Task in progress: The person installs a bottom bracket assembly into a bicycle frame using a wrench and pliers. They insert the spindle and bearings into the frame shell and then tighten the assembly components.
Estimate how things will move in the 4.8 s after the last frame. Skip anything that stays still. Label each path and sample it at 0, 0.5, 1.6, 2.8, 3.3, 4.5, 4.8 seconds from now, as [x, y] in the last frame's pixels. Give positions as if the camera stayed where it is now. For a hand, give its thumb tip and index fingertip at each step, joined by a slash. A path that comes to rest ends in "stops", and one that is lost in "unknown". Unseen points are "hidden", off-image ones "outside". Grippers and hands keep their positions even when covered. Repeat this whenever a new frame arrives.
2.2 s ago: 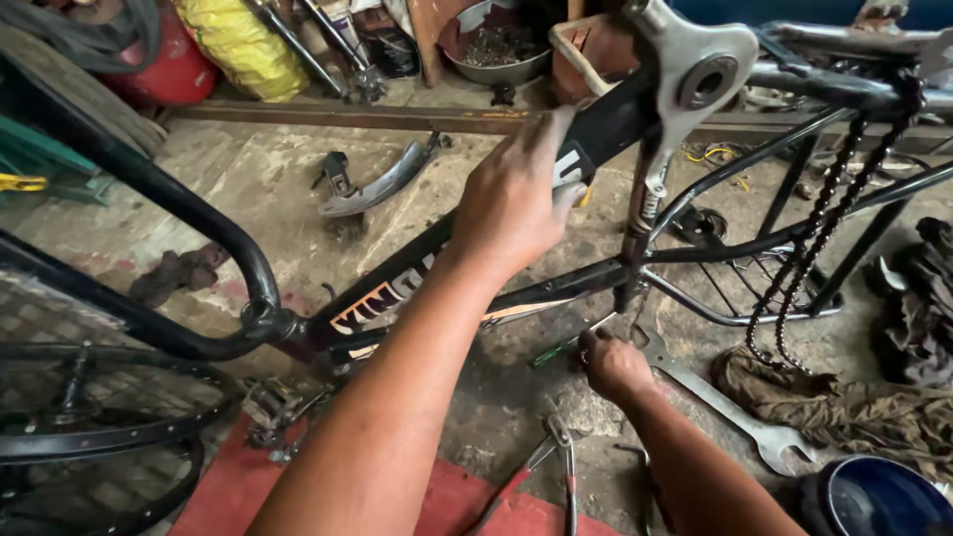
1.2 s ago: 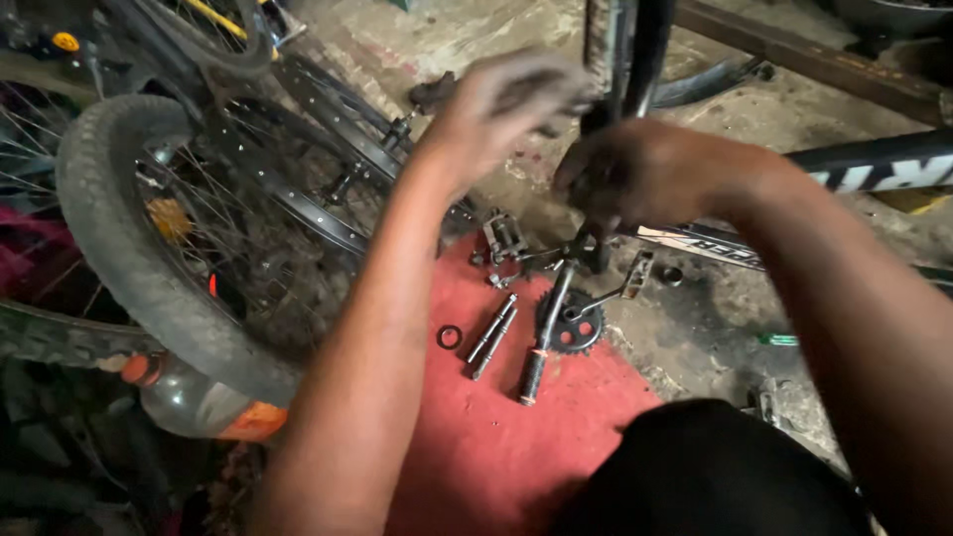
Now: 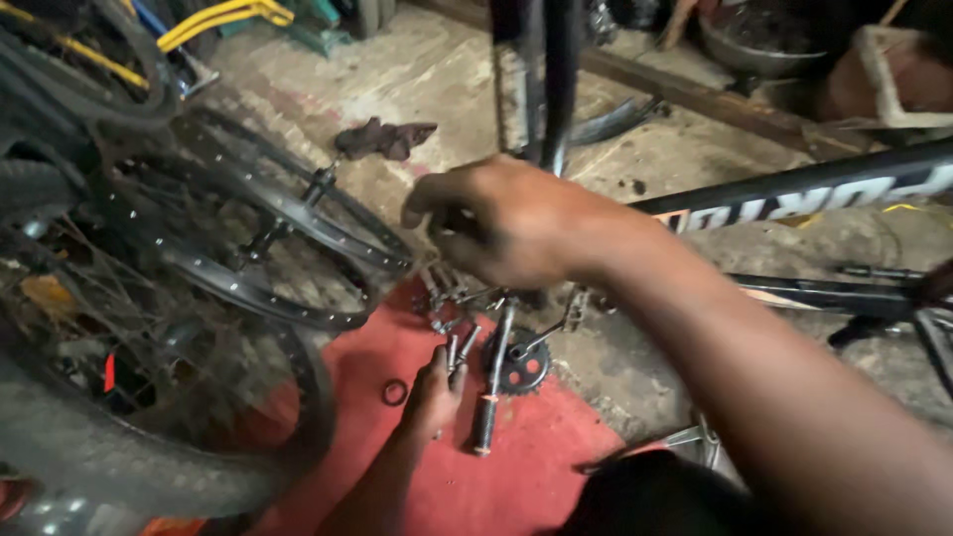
black bicycle frame: [864, 182] [864, 182] [864, 182] [864, 182] [864, 182] outside outside
silver steel spindle: [451, 362] outside outside outside outside outside hidden
dark steel spindle: [465, 353] outside outside [796, 392] [832, 424] stops
left hand: [458, 364]/[449, 346] outside outside outside outside outside outside
right hand: [455, 245]/[432, 223] outside outside [808, 418]/[804, 412] [821, 369]/[825, 370] outside outside

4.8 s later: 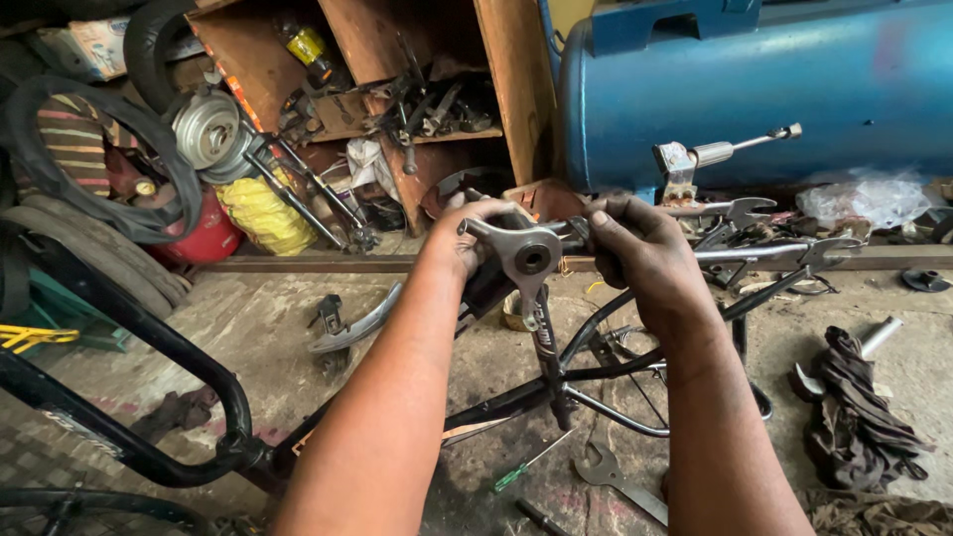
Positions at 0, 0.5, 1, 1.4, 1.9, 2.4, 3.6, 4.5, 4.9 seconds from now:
black bicycle frame: [476, 299] [478, 301] [481, 302] [481, 302] [478, 296] [445, 288] stops
silver steel spindle: hidden hidden hidden [518, 232] [535, 261] [542, 266] [529, 255] [526, 248] [525, 245]
left hand: [504, 204]/[482, 195] [492, 195]/[494, 208] [498, 195]/[506, 203] [508, 199]/[511, 206] [508, 199]/[509, 205] [498, 196]/[504, 212] [552, 271]/[531, 292] [548, 274]/[532, 282] [551, 274]/[542, 284]
right hand: [596, 215]/[588, 219] [596, 213]/[588, 216] [596, 214]/[588, 215] [595, 214]/[588, 216] [594, 205]/[587, 210] [553, 155]/[552, 141] [516, 205]/[501, 206] [518, 198]/[498, 195] [519, 214]/[497, 208]

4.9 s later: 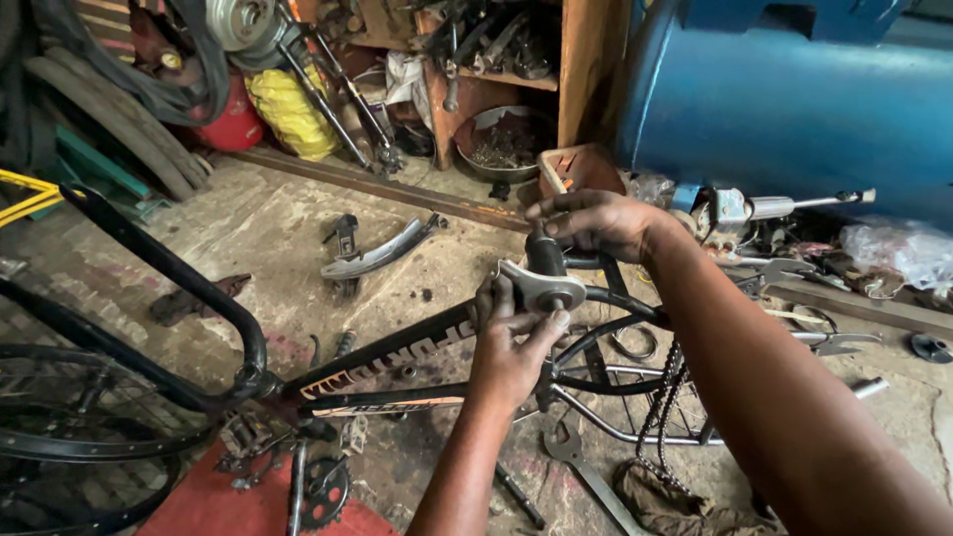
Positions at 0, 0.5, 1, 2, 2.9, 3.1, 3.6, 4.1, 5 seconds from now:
silver steel spindle: [551, 271] [552, 275] [552, 274] [569, 305] stops
left hand: [569, 318]/[557, 314] [568, 317]/[547, 306] [570, 316]/[563, 320] [542, 214]/[550, 228] [535, 224]/[550, 240] [533, 228]/[549, 232] [533, 232]/[550, 227] [533, 230]/[544, 224] [537, 225]/[557, 222]
right hand: [553, 235]/[532, 216] [548, 237]/[535, 226] [550, 232]/[532, 228] [577, 195]/[585, 190] [574, 217]/[589, 219] [572, 214]/[590, 215] [574, 214]/[591, 219] stops

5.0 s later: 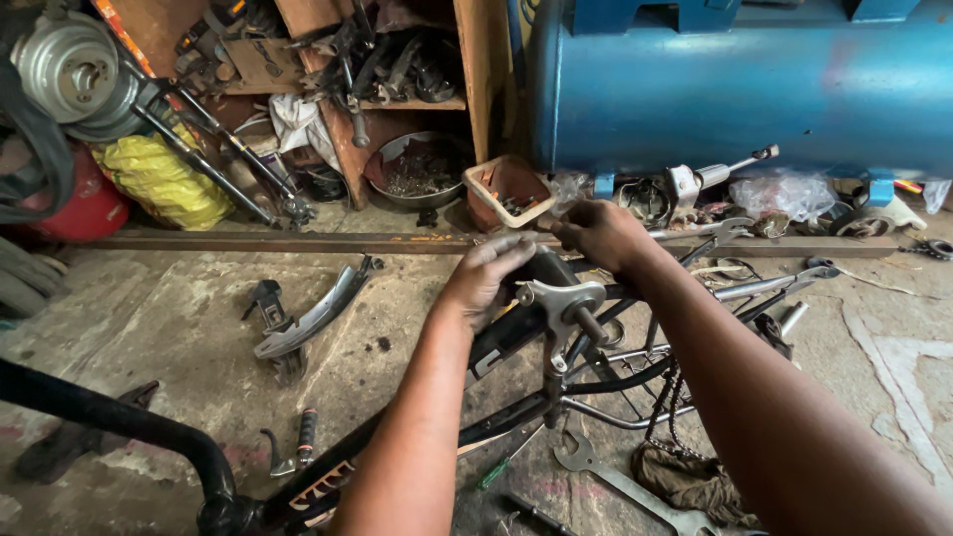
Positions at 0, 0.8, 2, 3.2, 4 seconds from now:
black bicycle frame: [496, 342] [496, 342] [356, 347] [359, 319] [408, 330]
silver steel spindle: [582, 317] [588, 290] [588, 290] [448, 271] [474, 305]
small dark bearing cup: [529, 244] hidden hidden hidden [473, 231]
left hand: [530, 243]/[545, 236] [502, 355]/[461, 320] [311, 375]/[294, 335] [483, 289]/[412, 248] [494, 298]/[446, 285]
right hand: [554, 226]/[566, 231] [651, 267]/[656, 268] [544, 346]/[553, 337] [542, 310]/[558, 303] [473, 216]/[470, 225]

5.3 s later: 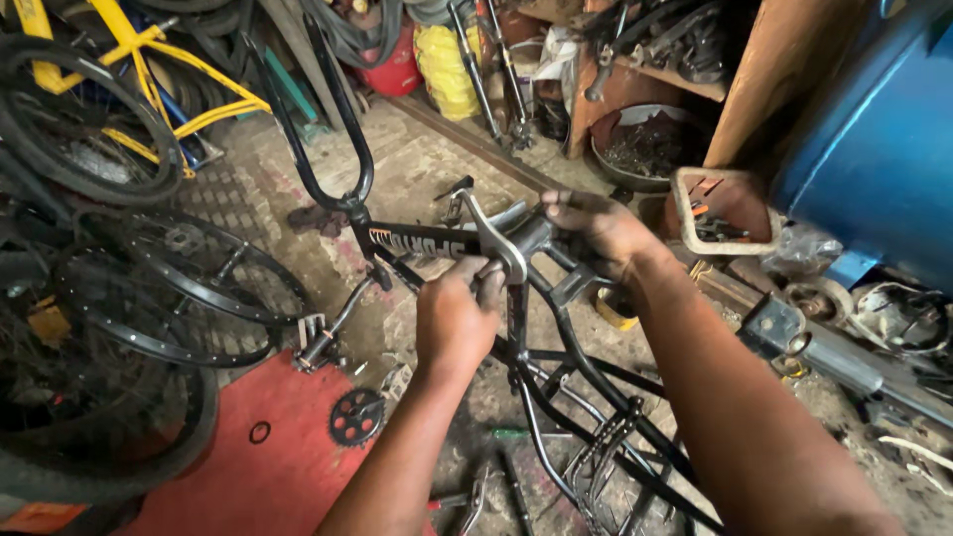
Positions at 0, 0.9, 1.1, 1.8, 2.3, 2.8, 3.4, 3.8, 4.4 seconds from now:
black bicycle frame: [459, 247] [440, 244] [445, 245] [446, 248] [447, 248] [449, 249] [450, 248] [451, 251] [424, 244]
left hand: [499, 271]/[490, 263] [556, 255]/[530, 205] [529, 244]/[527, 219] [525, 251]/[528, 213] [530, 247]/[528, 214] [529, 246]/[533, 206] [531, 247]/[530, 211] [527, 253]/[529, 211] [535, 226]/[522, 181]
right hand: [550, 217]/[540, 204] [556, 213]/[548, 199] [554, 206]/[544, 211] [552, 213]/[546, 210] [557, 215]/[549, 210] [560, 222]/[549, 214] [559, 219]/[547, 208] [562, 223]/[552, 210] [559, 210]/[553, 222]

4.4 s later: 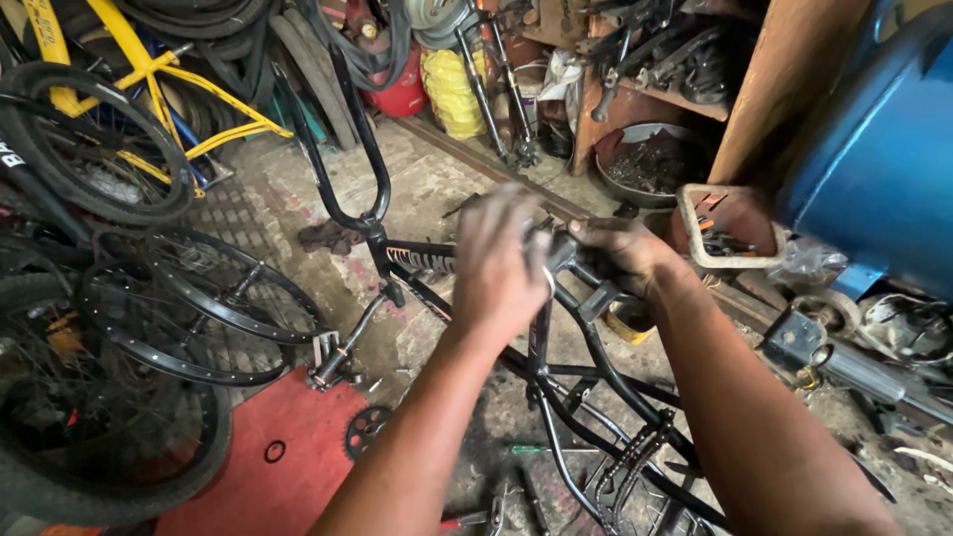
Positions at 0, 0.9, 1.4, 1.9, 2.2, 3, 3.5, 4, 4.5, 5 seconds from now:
black bicycle frame: [444, 261] [505, 271] [510, 269] [508, 271] [507, 271] [508, 274] [508, 272] stops
left hand: [557, 242]/[543, 199] [557, 253]/[550, 233] [550, 271]/[544, 238] [554, 266]/[551, 234] [554, 269]/[552, 232] [557, 270]/[552, 232] [556, 270]/[551, 233] [554, 272]/[549, 231] [534, 220]/[549, 207] [527, 229]/[540, 219]
right hand: [575, 226]/[568, 238] [579, 220]/[561, 229] [575, 241]/[555, 225] [576, 243]/[554, 228] [572, 238]/[552, 230] [570, 231]/[561, 250] [580, 233]/[555, 232] [567, 234]/[553, 231] [567, 244]/[548, 232] [570, 241]/[549, 223]

